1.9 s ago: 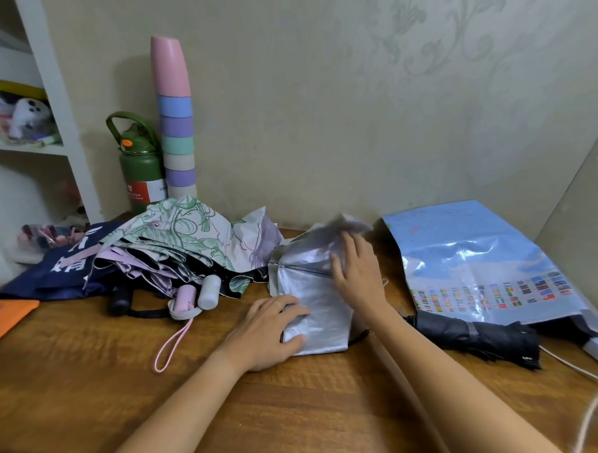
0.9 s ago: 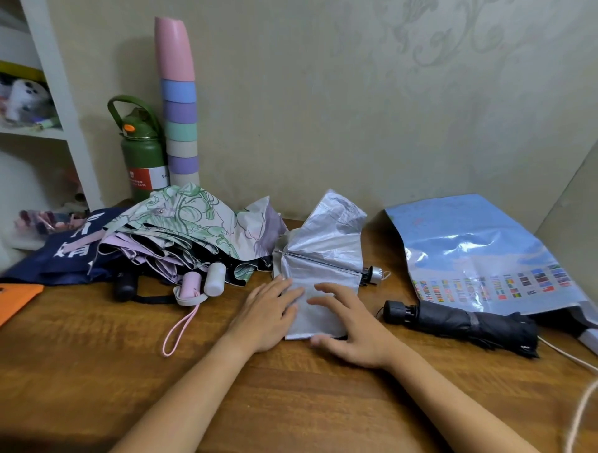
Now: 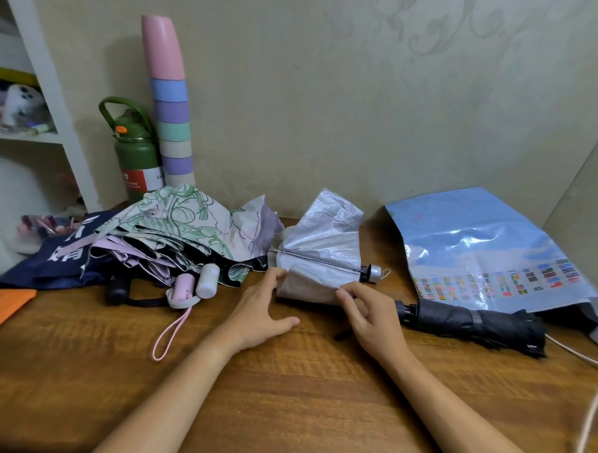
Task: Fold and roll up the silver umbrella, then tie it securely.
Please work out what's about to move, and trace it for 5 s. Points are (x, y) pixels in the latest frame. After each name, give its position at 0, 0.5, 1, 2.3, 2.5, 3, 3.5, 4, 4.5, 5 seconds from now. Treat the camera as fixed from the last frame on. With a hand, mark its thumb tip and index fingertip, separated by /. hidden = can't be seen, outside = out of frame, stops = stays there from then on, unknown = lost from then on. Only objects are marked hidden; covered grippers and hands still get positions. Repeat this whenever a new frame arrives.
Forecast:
left hand: (300, 317)/(292, 278) (276, 291)/(295, 276) (310, 312)/(298, 275) (292, 266)/(282, 283) (284, 254)/(275, 275) (318, 282)/(321, 273) (344, 326)/(346, 290) (348, 331)/(344, 290) (347, 329)/(345, 287) (285, 264)/(293, 277)
right hand: (340, 289)/(339, 299) (328, 298)/(321, 289) (337, 287)/(343, 263) (330, 298)/(323, 305) (330, 303)/(320, 296) (333, 294)/(339, 320) (346, 283)/(350, 305) (349, 245)/(363, 231) (336, 242)/(339, 245) (324, 311)/(330, 322)

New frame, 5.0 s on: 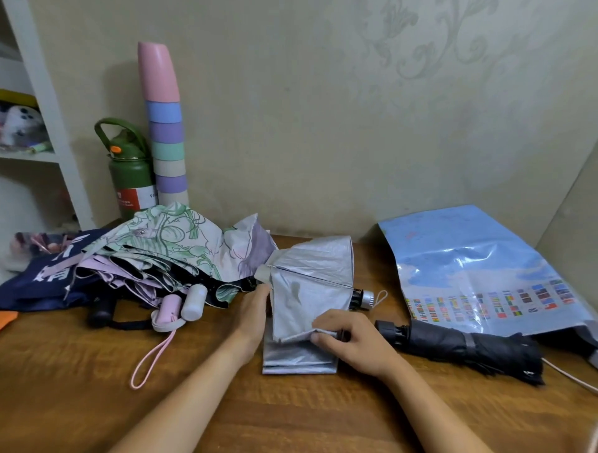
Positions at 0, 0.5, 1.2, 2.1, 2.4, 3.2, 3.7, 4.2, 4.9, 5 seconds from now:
left hand: (274, 284)/(283, 297) (280, 288)/(267, 300) (276, 299)/(267, 283) (327, 338)/(322, 294) (327, 335)/(321, 293) (281, 290)/(273, 286) (281, 290)/(264, 273) (323, 338)/(327, 298) (329, 338)/(327, 296) (329, 338)/(326, 295)
right hand: (312, 334)/(318, 346) (322, 352)/(309, 364) (303, 366)/(303, 343) (340, 274)/(352, 257) (322, 262)/(324, 251) (313, 347)/(310, 343) (308, 347)/(314, 357) (313, 335)/(315, 356) (333, 259)/(353, 248) (323, 268)/(344, 248)

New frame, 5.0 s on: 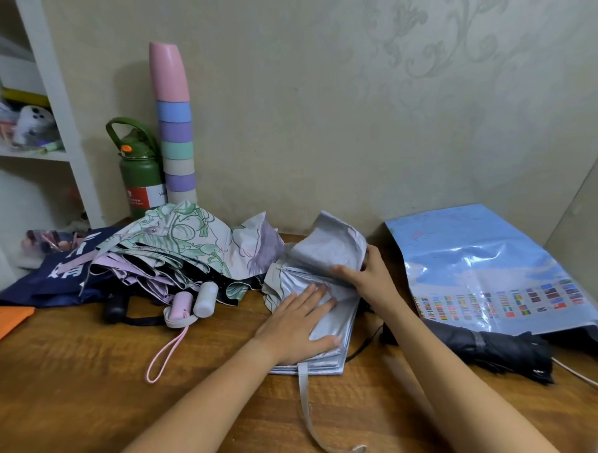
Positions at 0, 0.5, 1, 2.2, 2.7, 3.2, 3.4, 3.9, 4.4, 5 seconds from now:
left hand: (338, 336)/(335, 293) (300, 289)/(306, 288) (284, 269)/(290, 272) (324, 328)/(334, 300) (332, 347)/(336, 299) (323, 318)/(324, 293) (312, 309)/(312, 303) (289, 274)/(301, 279) (277, 267)/(297, 276) (287, 293)/(280, 301)
right hand: (332, 267)/(353, 247) (334, 306)/(348, 294) (323, 343)/(321, 342) (323, 327)/(317, 344) (351, 272)/(361, 259) (330, 295)/(333, 293) (334, 301)/(338, 303) (322, 315)/(329, 312) (333, 320)/(342, 321) (322, 341)/(318, 337)

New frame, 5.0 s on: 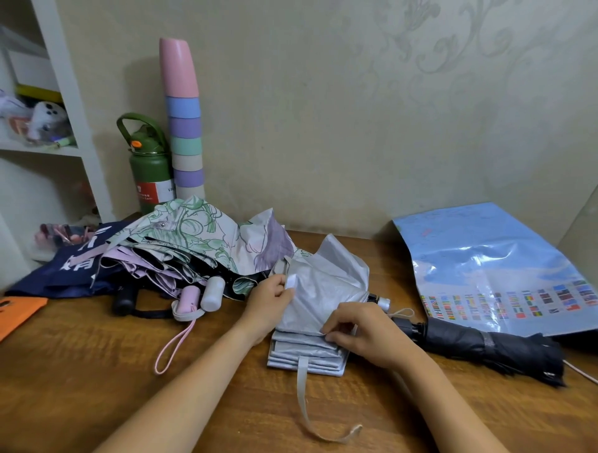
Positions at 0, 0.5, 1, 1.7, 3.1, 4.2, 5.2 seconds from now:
silver folding umbrella: (316, 299) (318, 300) (317, 300) (313, 300) (314, 307) (311, 307) (317, 311)
left hand: (293, 289)/(286, 297) (297, 296)/(287, 274) (337, 323)/(347, 293) (341, 326)/(347, 288) (303, 283)/(306, 286) (297, 279)/(287, 274) (295, 288)/(312, 279)
right hand: (328, 337)/(323, 333) (324, 328)/(320, 341) (346, 293)/(339, 297) (336, 278)/(342, 259) (337, 297)/(350, 267) (333, 307)/(337, 303) (324, 329)/(337, 342)

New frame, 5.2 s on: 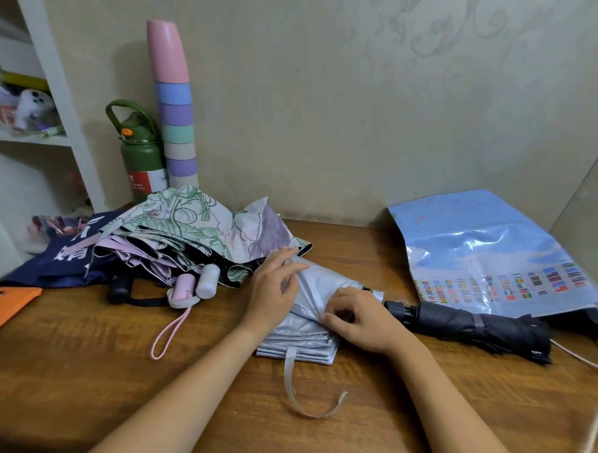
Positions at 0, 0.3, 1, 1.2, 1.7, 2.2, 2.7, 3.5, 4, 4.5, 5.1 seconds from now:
silver folding umbrella: (312, 297) (311, 297) (305, 298) (305, 299) (305, 301) (304, 301) (309, 297) (312, 294) (303, 289) (293, 285) (294, 289)
left hand: (291, 275)/(307, 266) (301, 293)/(312, 265) (313, 313)/(301, 263) (302, 268)/(305, 261) (299, 267)/(307, 263) (309, 305)/(300, 261) (315, 301)/(299, 257) (312, 284)/(308, 265) (290, 296)/(286, 271) (269, 299)/(266, 279) (268, 304)/(255, 285)
right hand: (319, 314)/(331, 326) (324, 310)/(332, 324) (311, 286)/(324, 256) (306, 291)/(322, 255) (297, 319)/(320, 256) (312, 280)/(318, 258) (309, 280)/(323, 264) (311, 280)/(329, 275) (301, 290)/(313, 267) (306, 294)/(311, 274) (312, 303)/(318, 284)

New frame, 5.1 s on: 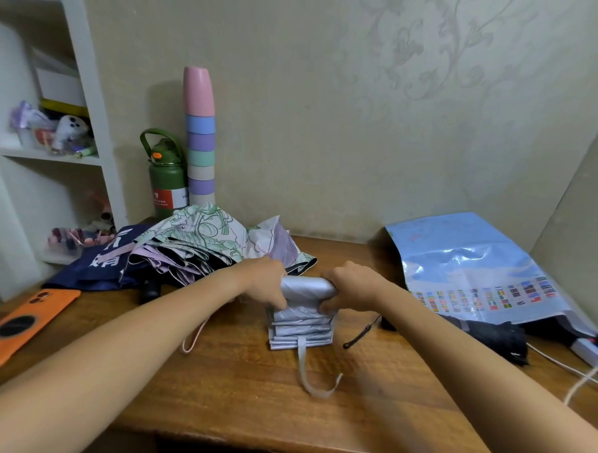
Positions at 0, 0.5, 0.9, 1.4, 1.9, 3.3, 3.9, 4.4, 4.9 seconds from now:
silver folding umbrella: (305, 294) (308, 303) (303, 307) (305, 301) (305, 305) (312, 313) (308, 311) (295, 286) (303, 287)
left hand: (282, 306)/(271, 290) (287, 302)/(284, 285) (274, 322)/(272, 308) (294, 313)/(283, 299) (291, 321)/(282, 312) (303, 334)/(296, 326) (299, 332)/(292, 323) (289, 305)/(278, 304) (314, 307)/(309, 303)
right hand: (321, 306)/(326, 291) (325, 320)/(336, 312) (325, 323)/(332, 313) (313, 331)/(319, 294) (318, 317)/(321, 294) (315, 321)/(321, 306) (317, 315)/(325, 300) (318, 280)/(320, 283) (315, 287)/(315, 302)

